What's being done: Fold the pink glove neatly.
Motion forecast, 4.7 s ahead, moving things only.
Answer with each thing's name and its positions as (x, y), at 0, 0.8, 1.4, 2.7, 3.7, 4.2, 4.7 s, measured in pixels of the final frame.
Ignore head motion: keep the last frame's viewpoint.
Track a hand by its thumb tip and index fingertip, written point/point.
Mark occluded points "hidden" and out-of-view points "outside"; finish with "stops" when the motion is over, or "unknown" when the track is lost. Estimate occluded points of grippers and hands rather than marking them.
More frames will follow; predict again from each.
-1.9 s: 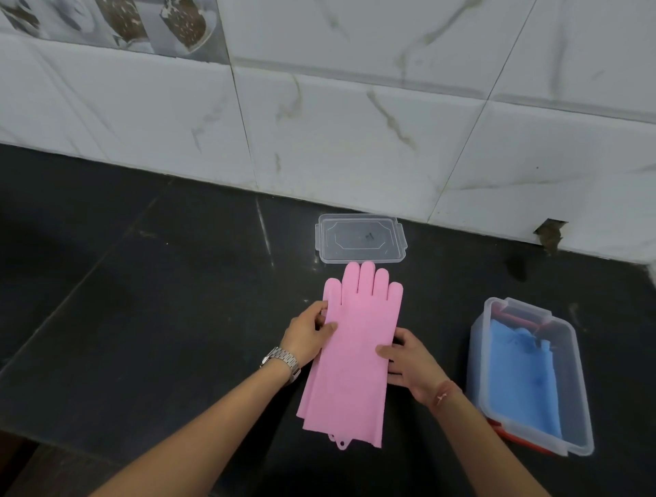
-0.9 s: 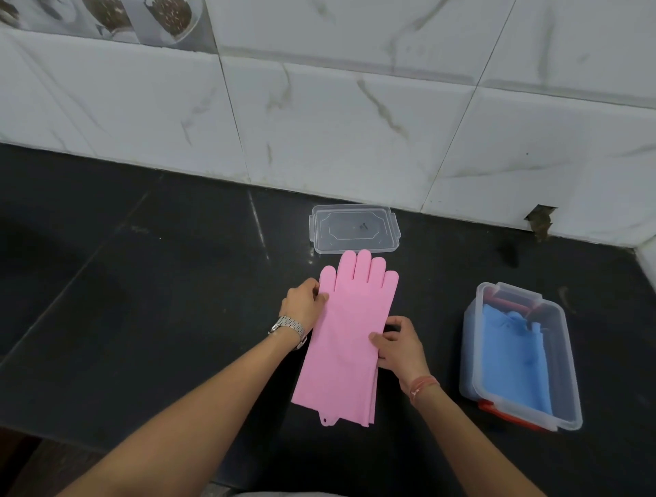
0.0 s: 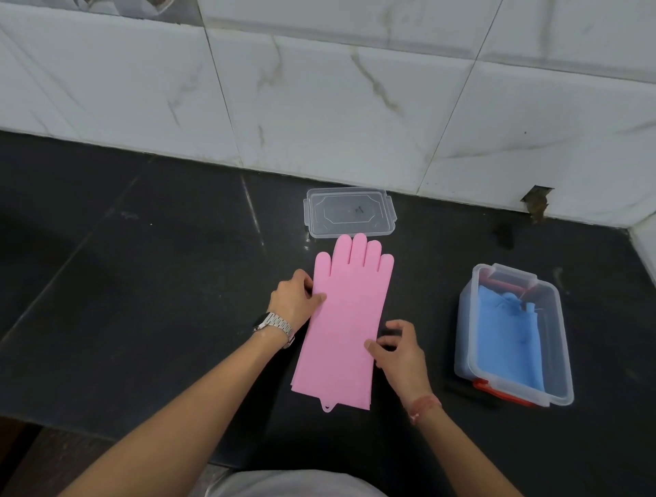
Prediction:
pink rubber gloves: (342, 322) (345, 318) (355, 297) (341, 320) (338, 303) stops
left hand: (322, 293)/(309, 289) (297, 350)/(319, 322) (322, 330)/(331, 312) (333, 346)/(318, 309) (324, 283)/(307, 290) (339, 298)/(342, 275) (341, 293)/(341, 266)
right hand: (367, 339)/(385, 323) (359, 348)/(360, 333) (377, 333)/(373, 317) (367, 342)/(364, 341) (365, 310)/(352, 286) (350, 294)/(353, 266) (350, 291)/(353, 262)

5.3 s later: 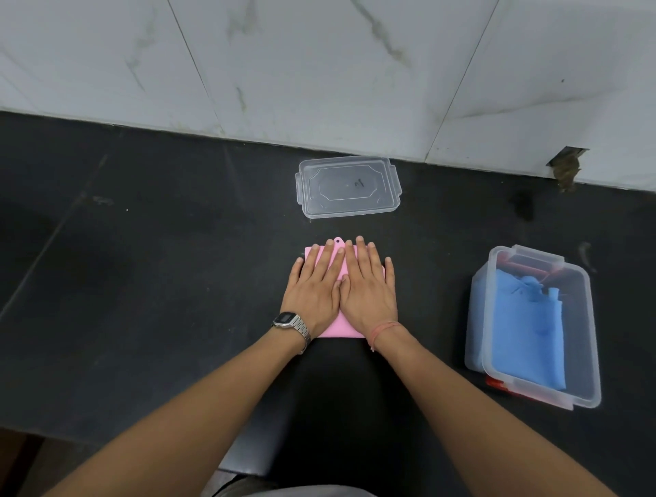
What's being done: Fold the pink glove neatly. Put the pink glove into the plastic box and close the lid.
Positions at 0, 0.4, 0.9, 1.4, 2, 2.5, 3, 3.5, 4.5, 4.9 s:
pink rubber gloves: (339, 289) (340, 294) (343, 293) (348, 317) (423, 347) (566, 319) (538, 321) (559, 315) (532, 315) (522, 313)
clear plastic box with red latches: (534, 327) (534, 327) (534, 327) (534, 327) (534, 327) (534, 327) (534, 327) (534, 327) (520, 326) (518, 323)
left hand: (338, 277)/(338, 246) (337, 290)/(338, 258) (337, 287)/(338, 257) (337, 307)/(341, 278) (392, 346)/(404, 331) (563, 325)/(544, 295) (528, 321)/(529, 290) (553, 325)/(566, 269) (576, 336)/(566, 289) (566, 334)/(554, 287)
right hand: (348, 274)/(353, 241) (350, 286)/(355, 252) (357, 285)/(380, 247) (349, 322)/(353, 313) (444, 350)/(442, 328) (589, 339)/(562, 303) (559, 335)/(549, 309) (574, 317)/(581, 289) (582, 333)/(582, 315) (573, 331)/(582, 313)

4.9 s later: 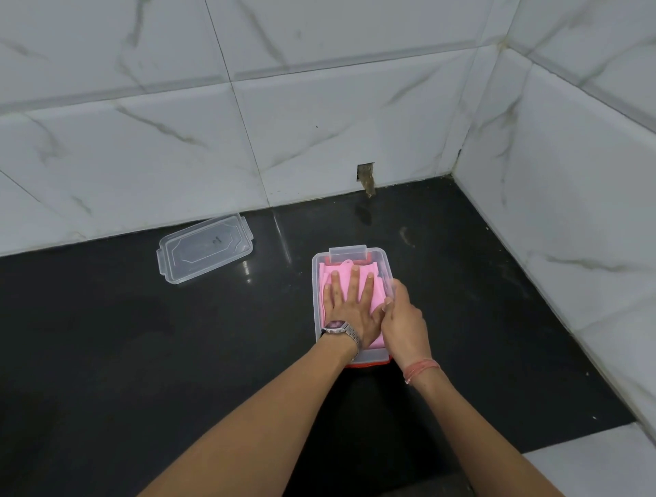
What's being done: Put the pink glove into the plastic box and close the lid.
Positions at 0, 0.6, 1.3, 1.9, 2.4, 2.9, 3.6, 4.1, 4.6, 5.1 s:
pink rubber gloves: (352, 297) (352, 296) (353, 305) (355, 307) (281, 325) (244, 333) (236, 338) (219, 335) (218, 334) (214, 333)
clear plastic box with red latches: (353, 306) (353, 306) (355, 308) (357, 308) (282, 325) (244, 333) (235, 338) (215, 335) (215, 334) (188, 340)
clear plastic lid: (205, 248) (205, 248) (205, 248) (205, 248) (205, 248) (205, 248) (205, 250) (213, 248) (171, 239) (193, 278)
left hand: (383, 301)/(367, 268) (381, 303)/(367, 273) (342, 333)/(338, 280) (342, 339)/(342, 284) (274, 356)/(272, 301) (238, 364)/(235, 309) (184, 279)/(190, 272) (186, 274)/(186, 276) (137, 260)/(129, 260) (104, 316)/(117, 314)
right hand: (380, 296)/(387, 280) (379, 297)/(390, 274) (382, 333)/(363, 280) (382, 334)/(356, 282) (316, 336)/(285, 294) (277, 336)/(248, 301) (274, 347)/(241, 304) (253, 345)/(226, 299) (242, 362)/(214, 318) (203, 280)/(226, 239)

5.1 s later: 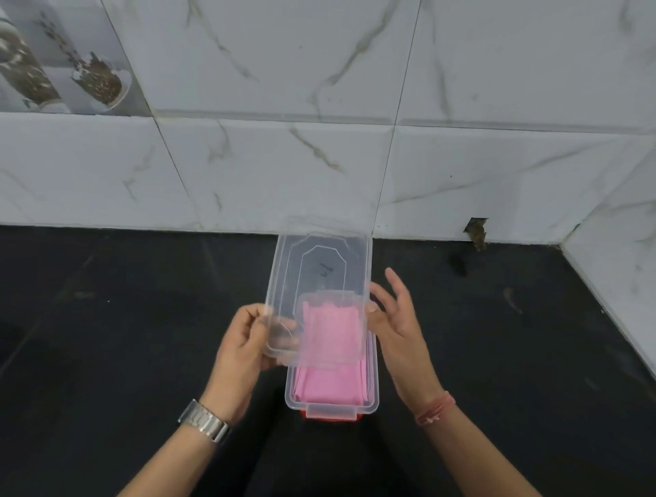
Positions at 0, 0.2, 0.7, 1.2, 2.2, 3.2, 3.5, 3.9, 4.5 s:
clear plastic box with red latches: (332, 359) (332, 359) (331, 357) (332, 356) (331, 356) (331, 353) (331, 353) (332, 348) (335, 343)
clear plastic lid: (319, 294) (333, 322) (331, 352) (331, 353) (332, 355) (331, 350) (331, 351) (332, 345) (335, 340)
left hand: (265, 316)/(276, 317) (286, 349)/(297, 333) (293, 363)/(293, 342) (294, 364)/(294, 342) (309, 269)/(303, 293) (300, 392)/(301, 328) (303, 392)/(302, 327) (327, 401)/(306, 369) (321, 307)/(322, 282)
right hand: (364, 306)/(385, 269) (359, 321)/(376, 282) (363, 351)/(374, 315) (360, 351)/(377, 316) (355, 268)/(354, 296) (354, 406)/(362, 317) (353, 401)/(353, 313) (360, 328)/(336, 298) (357, 313)/(346, 293)

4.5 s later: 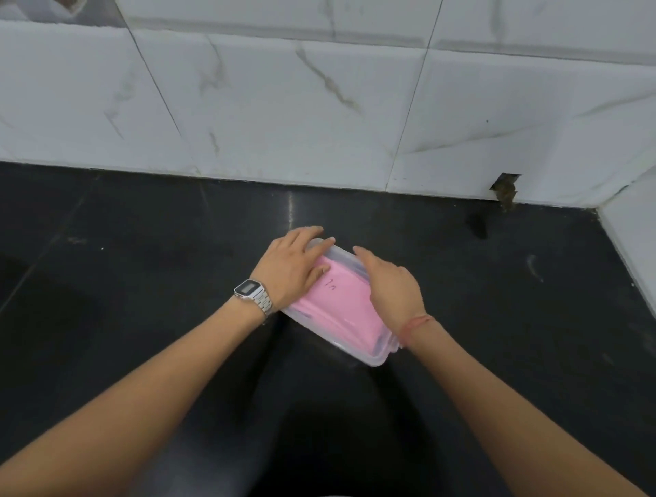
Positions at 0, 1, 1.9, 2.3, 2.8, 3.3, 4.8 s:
pink rubber gloves: (340, 302) (370, 324) (350, 316) (361, 318) (360, 321) (360, 321) (337, 327)
clear plastic box with red latches: (339, 304) (374, 323) (356, 313) (360, 315) (360, 322) (359, 321) (336, 327)
clear plastic lid: (339, 301) (375, 321) (356, 310) (359, 312) (360, 317) (359, 315) (337, 325)
left hand: (327, 266)/(329, 239) (321, 304)/(305, 332) (320, 263)/(311, 262) (318, 362)/(320, 354) (323, 367)/(321, 339) (337, 383)/(340, 359) (339, 267)/(350, 273)
right hand: (365, 275)/(355, 252) (365, 241)/(376, 248) (357, 277)/(359, 251) (387, 369)/(400, 345) (379, 366)/(397, 340) (369, 399)/(376, 369) (357, 385)/(351, 387)

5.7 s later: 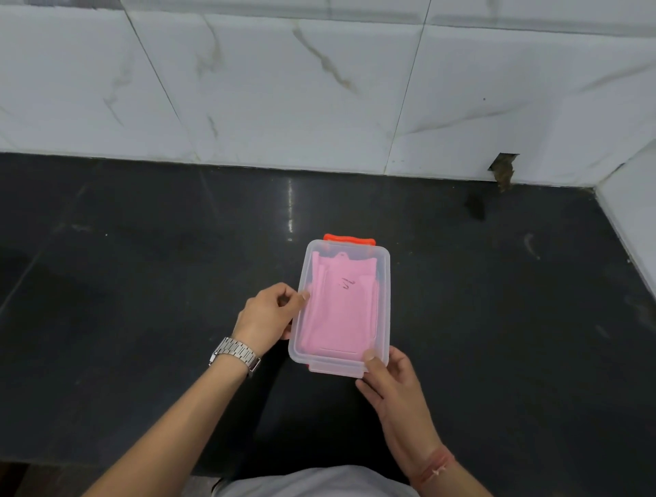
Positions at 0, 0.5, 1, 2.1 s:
pink rubber gloves: (341, 305) (344, 304) (344, 304) (385, 306)
clear plastic box with red latches: (341, 305) (344, 309) (342, 309) (386, 306)
clear plastic lid: (341, 304) (344, 305) (343, 306) (387, 304)
left hand: (306, 289)/(299, 305) (339, 353)/(338, 346) (331, 377)/(338, 349) (347, 324)/(347, 303)
right hand: (366, 353)/(370, 343) (366, 355)/(378, 342) (343, 397)/(353, 350) (436, 342)/(438, 330)

